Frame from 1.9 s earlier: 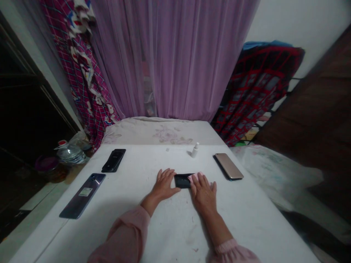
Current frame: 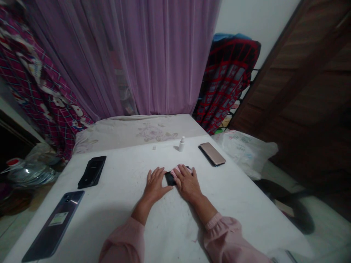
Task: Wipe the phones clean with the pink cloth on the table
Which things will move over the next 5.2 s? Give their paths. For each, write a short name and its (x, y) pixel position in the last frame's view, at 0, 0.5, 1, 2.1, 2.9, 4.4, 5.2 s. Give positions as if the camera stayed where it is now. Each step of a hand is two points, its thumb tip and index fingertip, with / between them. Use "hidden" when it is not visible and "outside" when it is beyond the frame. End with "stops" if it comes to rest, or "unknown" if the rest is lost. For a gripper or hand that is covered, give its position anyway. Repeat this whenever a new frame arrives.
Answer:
pink cloth: (177, 172) (179, 173) (174, 173) (179, 169) (176, 172) (178, 177) (183, 176)
white phone with black screen: (173, 178) (174, 177) (184, 172) (173, 177) (178, 175) (180, 174) (176, 177)
right hand: (176, 177)/(173, 169) (176, 182)/(175, 171) (169, 183)/(167, 173) (174, 179)/(173, 170) (173, 181)/(171, 173) (172, 188)/(170, 176) (179, 185)/(177, 174)

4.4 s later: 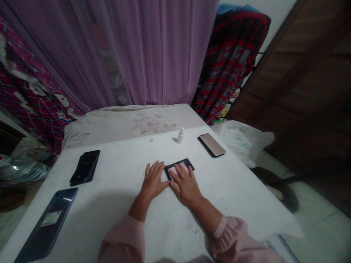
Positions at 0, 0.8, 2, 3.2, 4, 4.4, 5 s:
pink cloth: (177, 170) (181, 168) (187, 161) (181, 163) (185, 162) (180, 164) (178, 169)
right hand: (171, 181)/(169, 170) (178, 178)/(176, 167) (179, 169)/(179, 159) (174, 175)/(171, 164) (178, 175)/(175, 163) (173, 178)/(171, 165) (179, 176)/(174, 168)

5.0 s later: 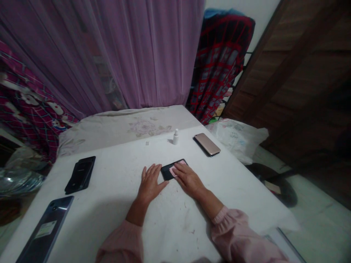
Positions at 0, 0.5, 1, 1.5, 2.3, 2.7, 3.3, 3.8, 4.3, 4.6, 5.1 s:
pink cloth: (174, 171) (197, 157) (192, 159) (177, 164) (172, 168) (174, 167) (172, 167) (181, 164) (181, 164) (172, 166) (180, 164)
white phone with black screen: (172, 169) (175, 164) (175, 171) (168, 175) (166, 175) (168, 174) (166, 174) (171, 173) (171, 174) (167, 174) (171, 173)
left hand: (165, 180)/(163, 167) (163, 171)/(164, 169) (160, 169)/(161, 175) (167, 182)/(164, 169) stops
right hand: (175, 177)/(170, 170) (204, 154)/(198, 156) (196, 156)/(191, 156) (169, 181)/(167, 167) (171, 181)/(167, 168) (172, 178)/(169, 166) (169, 182)/(164, 170) (176, 175)/(175, 164) (176, 172)/(175, 162) (166, 177)/(164, 167) (178, 173)/(176, 162)

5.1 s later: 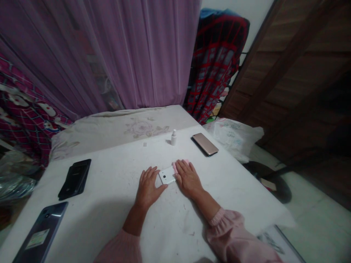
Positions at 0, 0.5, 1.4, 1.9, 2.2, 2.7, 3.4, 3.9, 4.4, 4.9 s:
pink cloth: (179, 165) (177, 173) (173, 175) (170, 176) (169, 173) (169, 174) (175, 169) (177, 165) (177, 168) (180, 173)
right hand: (176, 174)/(175, 163) (173, 189)/(171, 173) (174, 184)/(172, 171) (170, 188)/(167, 175) (168, 182)/(165, 171) (168, 184)/(166, 172) (172, 178)/(171, 167) (175, 173)/(175, 162) (177, 174)/(176, 164) (179, 182)/(178, 170)

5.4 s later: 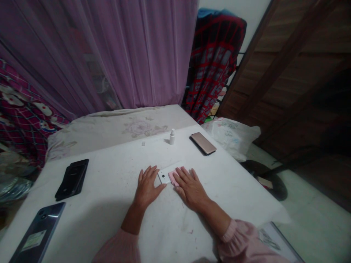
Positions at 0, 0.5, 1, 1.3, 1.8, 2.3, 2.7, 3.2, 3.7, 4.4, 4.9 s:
pink cloth: (174, 176) (171, 168) (168, 168) (170, 175) (170, 174) (171, 171) (169, 170) (172, 171) (174, 171) (172, 167) (172, 167)
right hand: (176, 187)/(172, 173) (167, 179)/(165, 167) (164, 179)/(162, 168) (167, 185)/(166, 172) (169, 184)/(166, 171) (169, 182)/(166, 169) (168, 180)/(166, 168) (172, 179)/(169, 168) (174, 181)/(170, 169) (172, 176)/(169, 165) (173, 176)/(170, 166)

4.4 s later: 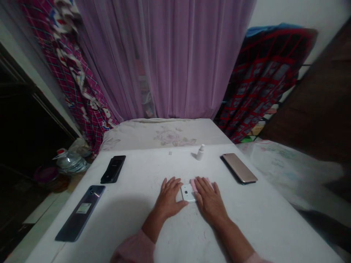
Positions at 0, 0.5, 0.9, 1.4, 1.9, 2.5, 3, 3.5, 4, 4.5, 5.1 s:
pink cloth: (196, 183) (196, 184) (196, 184) (191, 188) (185, 193) (182, 193) (176, 191) (172, 197) (173, 197) (172, 194) (173, 193)
white phone with black screen: (189, 191) (189, 192) (188, 191) (176, 189) (174, 192) (172, 189) (168, 190) stops
left hand: (185, 202)/(185, 185) (186, 203)/(184, 185) (185, 202)/(183, 184) (172, 198)/(170, 182) (170, 202)/(168, 185) (164, 199)/(164, 182) stops

